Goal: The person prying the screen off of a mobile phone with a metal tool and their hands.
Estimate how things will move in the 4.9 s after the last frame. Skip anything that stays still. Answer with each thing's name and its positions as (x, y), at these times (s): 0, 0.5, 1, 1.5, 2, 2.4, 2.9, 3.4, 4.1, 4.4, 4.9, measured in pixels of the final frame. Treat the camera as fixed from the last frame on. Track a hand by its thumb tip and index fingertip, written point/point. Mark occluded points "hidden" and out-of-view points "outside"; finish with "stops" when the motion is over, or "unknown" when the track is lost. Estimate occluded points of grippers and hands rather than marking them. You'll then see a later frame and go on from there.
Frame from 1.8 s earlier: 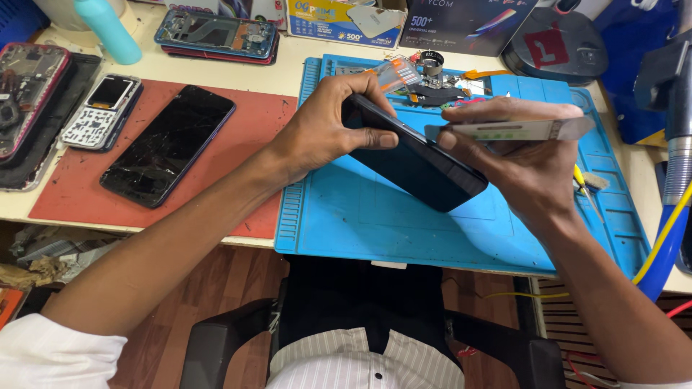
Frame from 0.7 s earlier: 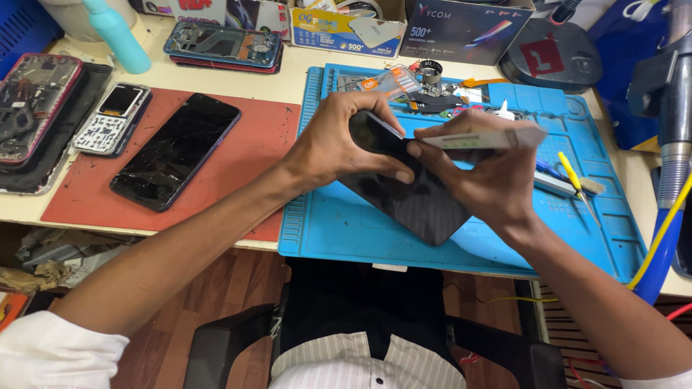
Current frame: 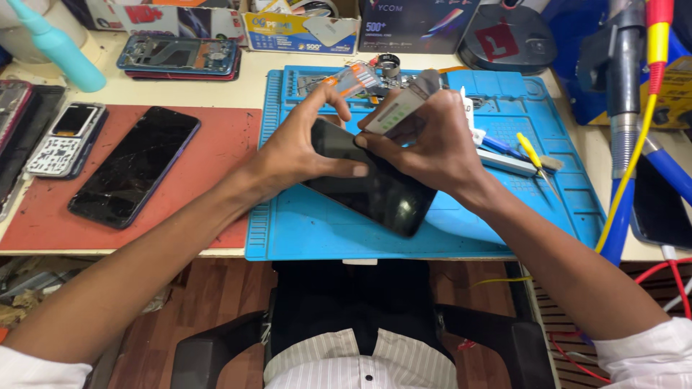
black smartphone with intact screen: (368, 178) (367, 166) (384, 187) (387, 165) (387, 160) (387, 157) (390, 183) (388, 174) (387, 184) (385, 185) (367, 174)
flattened white glue tube with metal tip: (402, 108) (404, 112) (402, 117) (416, 93) (420, 89) (425, 90) (433, 91) (447, 94) (444, 84) (445, 84) (453, 75)
left hand: (369, 175)/(347, 122) (364, 158)/(349, 128) (388, 181)/(355, 151) (388, 151)/(368, 132) (394, 143)/(373, 122) (397, 143)/(362, 117) (407, 171)/(383, 117) (369, 114)/(362, 102) (401, 153)/(369, 118) (396, 152)/(360, 111) (365, 111)/(369, 103)
right hand: (363, 138)/(369, 127) (361, 126)/(367, 117) (352, 131)/(366, 120) (362, 108)/(375, 96) (362, 104)/(371, 92) (366, 107)/(373, 96) (376, 115)/(393, 104) (386, 103)/(401, 95) (384, 106)/(396, 95) (388, 103)/(397, 94) (390, 97)/(399, 89)

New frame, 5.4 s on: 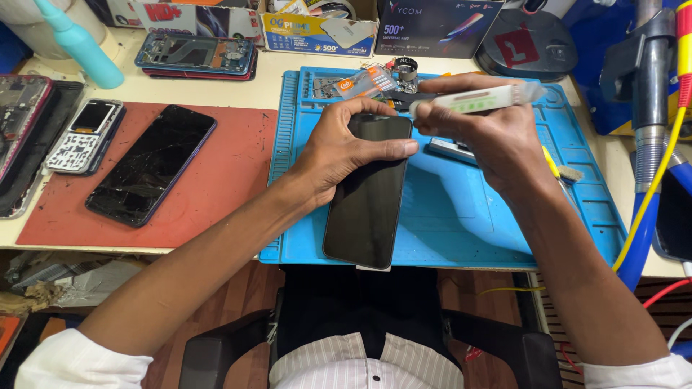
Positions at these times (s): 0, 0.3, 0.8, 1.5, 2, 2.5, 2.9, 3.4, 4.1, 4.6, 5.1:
black smartphone with intact screen: (369, 190) (368, 188) (367, 190) (368, 198) (369, 200) (377, 212) (380, 207) (376, 199) (370, 203) (368, 204) (366, 211)
flattened white glue tube with metal tip: (479, 100) (479, 98) (477, 104) (461, 122) (448, 138) (473, 87) (478, 101) (478, 104) (460, 124) (462, 120) (459, 115)
left hand: (411, 151)/(398, 120) (411, 152)/(395, 123) (415, 156)/(393, 123) (413, 157)/(386, 114) (409, 156)/(395, 117) (427, 164)/(399, 134) (427, 153)/(402, 145) (421, 149)/(389, 133) (408, 159)/(376, 117) (416, 160)/(393, 135) (411, 167)/(386, 146)
right hand: (427, 108)/(428, 88) (428, 108)/(434, 94) (421, 117)/(427, 104) (404, 125)/(417, 127) (394, 129)/(408, 126) (419, 98)/(425, 99) (436, 101)/(428, 87) (433, 109)/(432, 102) (410, 129)/(419, 124) (416, 124)/(420, 121) (418, 131)/(420, 125)

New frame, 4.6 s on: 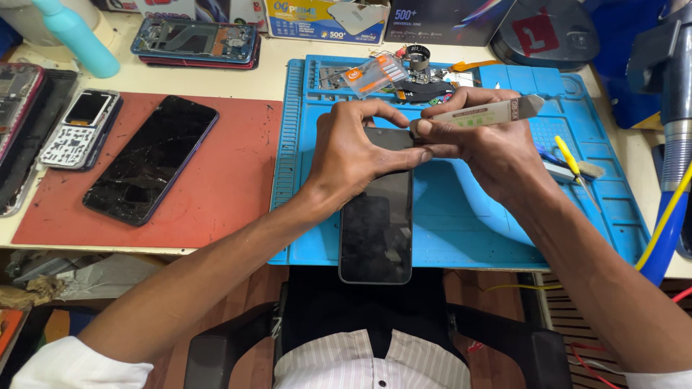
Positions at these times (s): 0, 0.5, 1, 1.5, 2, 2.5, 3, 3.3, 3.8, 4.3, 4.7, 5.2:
black smartphone with intact screen: (377, 204) (374, 211) (375, 212) (383, 202) (393, 206) (393, 195) (392, 196) (386, 206) (379, 208) (380, 210) (384, 210) (394, 211)
flattened white glue tube with metal tip: (479, 116) (476, 110) (484, 119) (478, 89) (506, 89) (515, 97) (516, 98) (508, 105) (485, 120) (480, 138) (498, 109) (497, 109)
left hand: (429, 158)/(404, 131) (424, 165)/(396, 142) (427, 160)/(394, 136) (433, 149)/(411, 111) (428, 141)/(426, 136) (426, 152)/(410, 133) (429, 151)/(406, 136) (431, 161)/(395, 147) (423, 157)/(388, 148) (424, 162)/(387, 151) (423, 171)/(397, 148) (431, 156)/(428, 141)
right hand: (429, 120)/(433, 117) (431, 126)/(433, 120) (416, 136)/(431, 132) (414, 120)/(418, 108) (459, 89)/(453, 89) (456, 104)/(458, 88) (448, 113)/(453, 98) (440, 124)/(451, 115) (426, 133)/(436, 131) (415, 138)/(437, 135) (432, 131)/(446, 123) (454, 117)/(447, 107)

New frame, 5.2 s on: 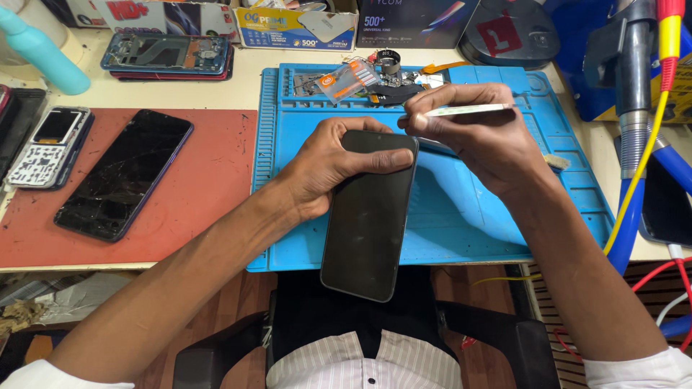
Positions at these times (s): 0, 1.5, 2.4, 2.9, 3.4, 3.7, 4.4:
black smartphone with intact screen: (370, 214) (355, 229) (356, 227) (357, 230) (358, 233) (372, 210) (368, 212)
flattened white glue tube with metal tip: (463, 110) (458, 127) (459, 151) (457, 135) (445, 128) (464, 120) (444, 106)
left hand: (401, 159)/(399, 143) (403, 187)/(380, 166) (403, 186)/(374, 163) (408, 191)/(371, 129) (416, 195)/(376, 132) (402, 167)/(376, 130) (402, 175)/(409, 154)
right hand: (422, 120)/(416, 110) (409, 155)/(421, 152) (395, 159)/(411, 153) (394, 159)/(408, 153) (392, 156)/(407, 153) (399, 140)/(414, 133) (391, 138)/(402, 130)

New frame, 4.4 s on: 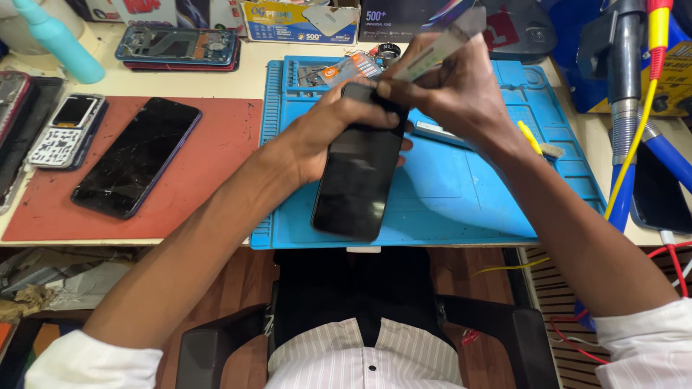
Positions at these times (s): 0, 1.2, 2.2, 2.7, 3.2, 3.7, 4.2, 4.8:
black smartphone with intact screen: (361, 162) (364, 150) (351, 160) (349, 159) (349, 158) (358, 169) (364, 173) (362, 180)
flattened white glue tube with metal tip: (435, 52) (440, 46) (443, 52) (444, 62) (456, 56) (453, 77) (457, 69) (445, 65)
left hand: (393, 122)/(401, 104) (387, 112)/(409, 94) (392, 111)/(402, 112) (397, 109)/(405, 108) (393, 111)/(406, 106) (402, 118)/(415, 119) (403, 127)/(420, 119) (403, 137)/(418, 130)
right hand: (383, 87)/(394, 80) (398, 81)/(402, 63) (388, 87)/(394, 72) (385, 89)/(400, 83) (396, 82)/(411, 80) (382, 80)/(400, 78) (386, 84)/(403, 82) (389, 86)/(405, 87)

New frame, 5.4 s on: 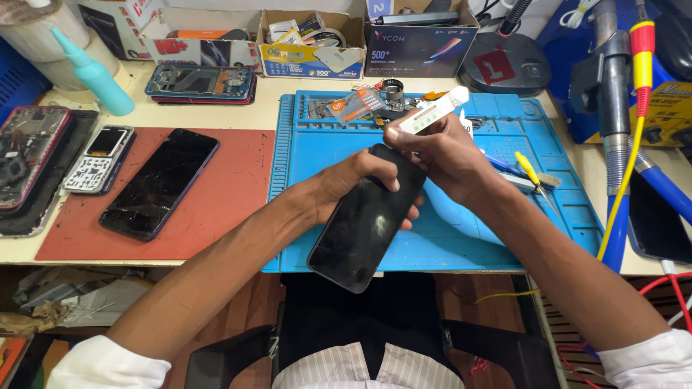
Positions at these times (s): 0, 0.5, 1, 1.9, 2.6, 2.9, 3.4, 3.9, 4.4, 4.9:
black smartphone with intact screen: (368, 218) (369, 215) (367, 224) (333, 117) (328, 124) (324, 124) (317, 123) (313, 124) (315, 122) (331, 140)
flattened white glue tube with metal tip: (429, 112) (443, 108) (430, 136) (450, 123) (448, 122) (443, 129) (432, 151) (422, 165) (429, 155) (443, 127)
left hand: (393, 182)/(417, 187) (393, 192)/(411, 185) (403, 205)/(400, 176) (335, 91)/(320, 81) (336, 96)/(323, 97) (331, 94)/(314, 95) (322, 91)/(302, 89) (303, 83)/(318, 99) (306, 80)/(308, 91) (332, 110)/(352, 110)
right hand: (391, 136)/(394, 133) (411, 116)/(410, 118) (385, 162)/(383, 153) (396, 135)/(394, 122) (407, 127)/(400, 113) (400, 135)/(396, 122) (387, 145)/(388, 137) (383, 137)/(391, 137) (384, 135)/(393, 131) (402, 142)/(405, 138)

